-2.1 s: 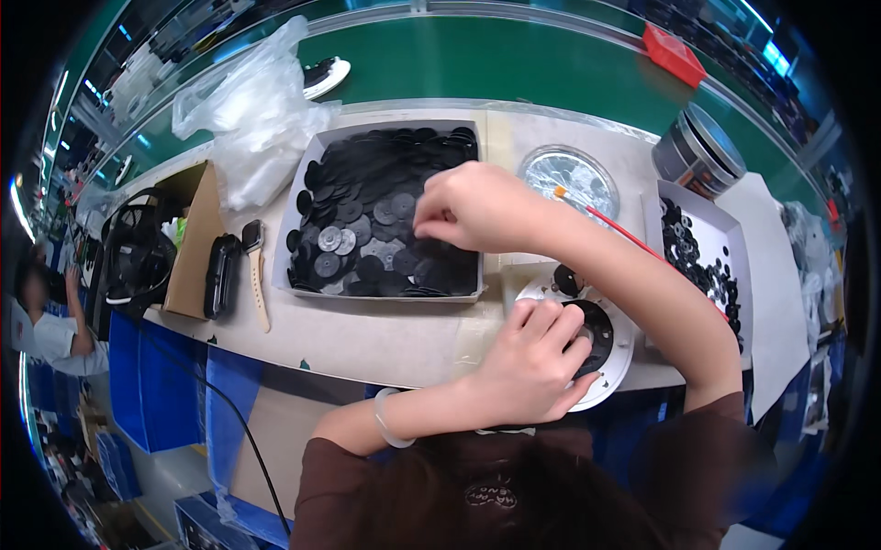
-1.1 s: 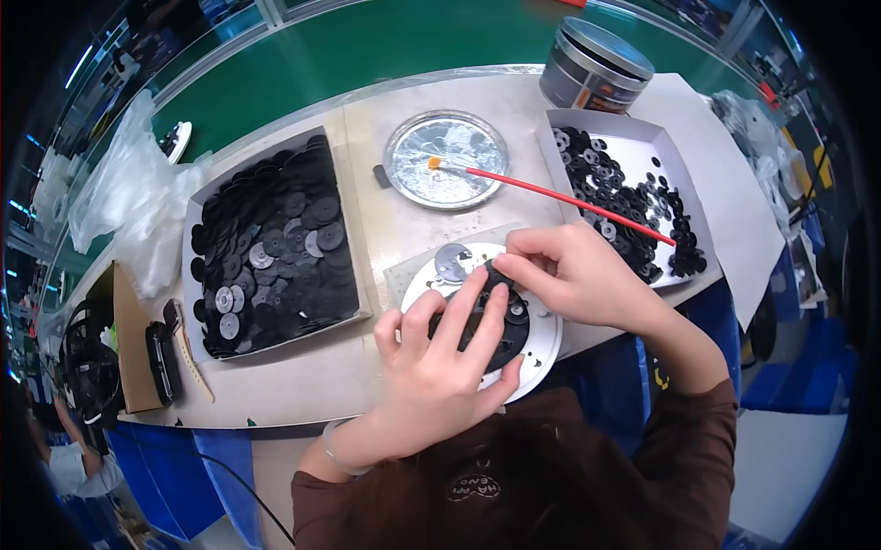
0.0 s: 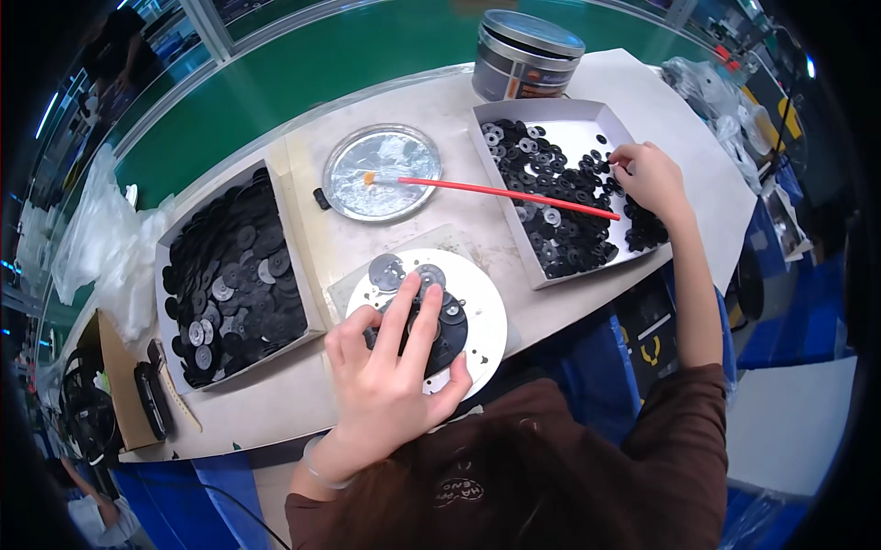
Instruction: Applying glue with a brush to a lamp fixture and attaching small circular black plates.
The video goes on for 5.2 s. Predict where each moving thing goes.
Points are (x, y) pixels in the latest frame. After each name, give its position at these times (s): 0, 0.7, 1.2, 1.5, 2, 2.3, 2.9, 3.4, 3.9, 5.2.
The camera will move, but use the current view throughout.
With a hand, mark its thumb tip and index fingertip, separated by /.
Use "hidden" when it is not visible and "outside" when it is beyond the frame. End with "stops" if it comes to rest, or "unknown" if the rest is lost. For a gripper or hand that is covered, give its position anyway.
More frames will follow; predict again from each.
red-handled brush: (493, 191) (493, 191) (493, 191) (493, 191) (493, 191) (493, 191) (493, 191) (493, 191) (493, 191) (480, 109)
small black circular plate: hidden (545, 202) (452, 291) (457, 300) (453, 309) stops
small black ring plate: hidden hidden hidden hidden hidden hidden (541, 123) (455, 287) (441, 300) hidden
left hand: (446, 357)/(430, 296) (451, 357)/(439, 296) (450, 357)/(437, 313) (450, 356)/(435, 320) (448, 357)/(434, 312) (448, 360)/(451, 312) stops
right hand: (617, 170)/(616, 164) (558, 198)/(542, 177) (453, 274)/(462, 277) (456, 284)/(464, 288) (467, 270)/(488, 259) (548, 124)/(553, 130) (537, 131)/(540, 124) (462, 284)/(474, 287) (443, 292)/(474, 297) (519, 97)/(506, 75)

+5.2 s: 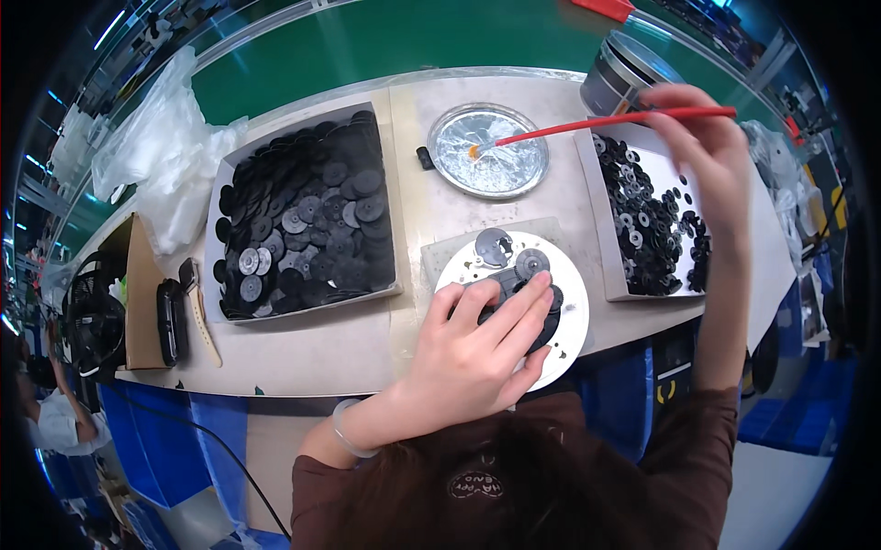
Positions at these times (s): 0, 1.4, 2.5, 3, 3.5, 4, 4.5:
white round lamp fixture with black housing: (512, 309) (512, 309) (512, 309) (512, 309) (512, 309) (538, 281) (362, 72)
red-handled brush: (603, 121) (659, 239) (687, 292) (695, 308) (589, 170) (577, 187) (577, 187)
large black circular plate: (533, 265) (533, 265) (533, 265) (533, 265) (533, 265) (541, 232) hidden
small black circular plate: (553, 296) (553, 296) (553, 296) (553, 296) (553, 296) (565, 259) hidden
left hand: (530, 347)/(545, 302) (522, 351)/(539, 304) (520, 351)/(534, 304) (521, 348)/(533, 302) (521, 345)/(536, 305) (545, 315)/(542, 280) (363, 60)/(350, 54)
right hand: (654, 124)/(645, 101) (694, 207)/(677, 219) (706, 292)/(695, 281) (714, 319)/(701, 303) (665, 168)/(629, 162) (739, 236)/(719, 225) (690, 407)/(675, 409)

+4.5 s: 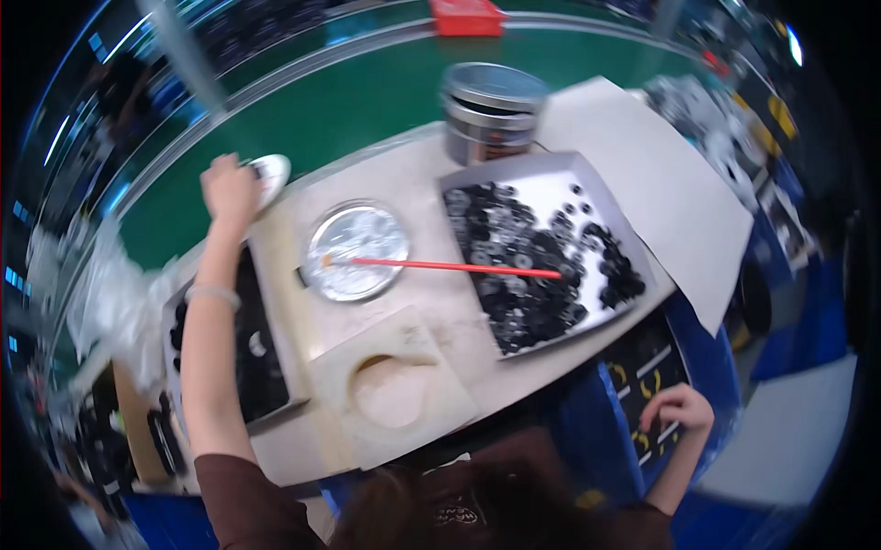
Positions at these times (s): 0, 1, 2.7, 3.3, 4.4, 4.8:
white round lamp fixture with black housing: (264, 183) (179, 218) stops
black sheet with yellow print: (647, 392) (643, 374) hidden (669, 178) (666, 187) (666, 187)
left hand: (252, 181)/(240, 179) (294, 420)/(295, 399) (434, 416)/(418, 382) (428, 421)/(416, 395) (415, 428)/(403, 402) (418, 429)/(407, 401)
right hand: (658, 411)/(645, 415) (572, 371)/(585, 343) unknown

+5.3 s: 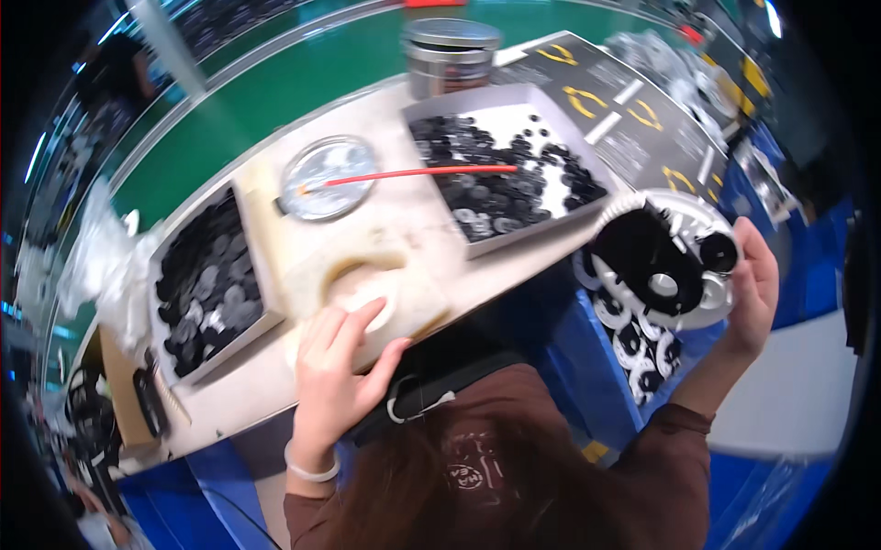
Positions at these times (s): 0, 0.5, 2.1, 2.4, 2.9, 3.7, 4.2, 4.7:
white round lamp fixture with black housing: (663, 258) (369, 304) (363, 300) stops
large black circular plate: hidden hidden hidden hidden hidden (255, 244) (356, 261) (351, 264)
left hand: (398, 346)/(379, 309) (401, 352)/(357, 313) (405, 329)/(376, 319) (403, 327)/(375, 317) (407, 324)/(377, 315) (400, 331)/(369, 312) (395, 331)/(365, 273) (391, 335)/(364, 276)
right hand: (738, 263)/(723, 261) (434, 261)/(429, 249) (253, 257)/(241, 248) (264, 269)/(259, 253) (265, 278)/(259, 264) (266, 230)/(285, 229) (366, 251)/(381, 259) (424, 173)/(448, 196)

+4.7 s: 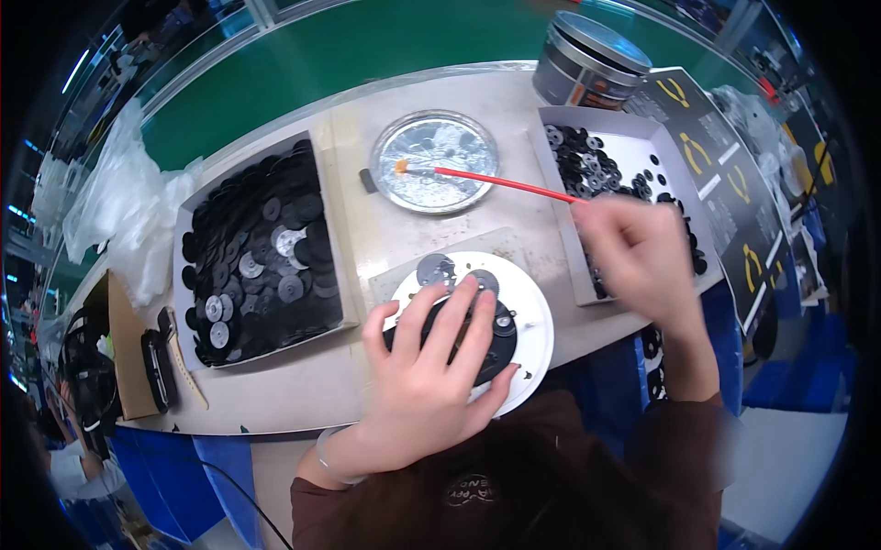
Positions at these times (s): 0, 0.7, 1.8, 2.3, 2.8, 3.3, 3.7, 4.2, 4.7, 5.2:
small black ring plate: hidden hidden hidden hidden hidden hidden hidden (575, 185) (607, 144) (496, 297)
left hand: (493, 369)/(489, 302) (488, 364)/(473, 307) (496, 365)/(481, 326) (496, 366)/(477, 324) unknown
right hand: (590, 208)/(600, 239) (652, 266)/(654, 258) (518, 285)/(518, 297) (502, 302)/(510, 305) (507, 286)/(520, 304) (516, 296)/(541, 293) (626, 159)/(623, 148) (580, 194)/(584, 183) (613, 146)/(608, 150) (503, 290)/(521, 298)

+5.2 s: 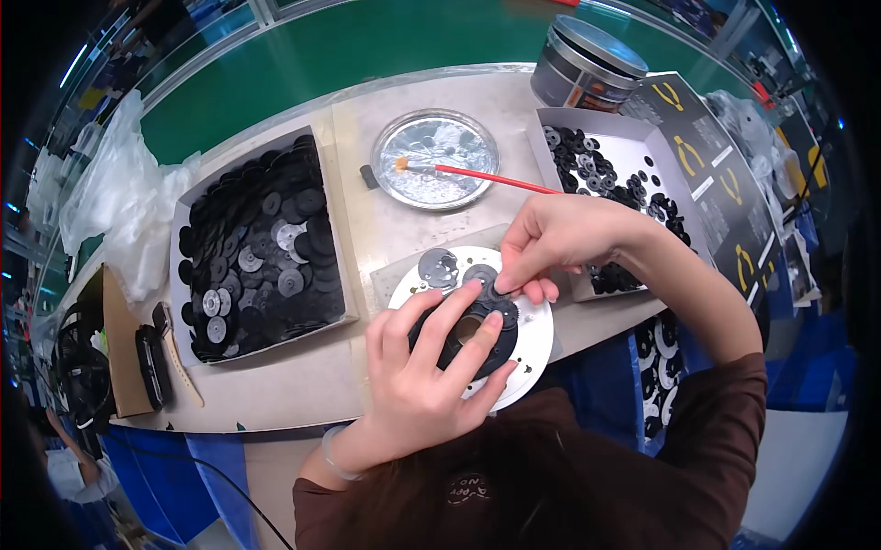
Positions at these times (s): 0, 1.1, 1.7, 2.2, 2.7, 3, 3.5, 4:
red-handled brush: (520, 184) (520, 184) (519, 159) (539, 75) (568, 79) (609, 138) (652, 283) (654, 311)
right hand: (503, 286)/(520, 293) (490, 291)/(524, 304) (628, 184)/(633, 158) (461, 116)/(462, 108) (534, 88)/(528, 95) (641, 119)/(626, 127) (665, 281)/(656, 274) (630, 322)/(637, 315)

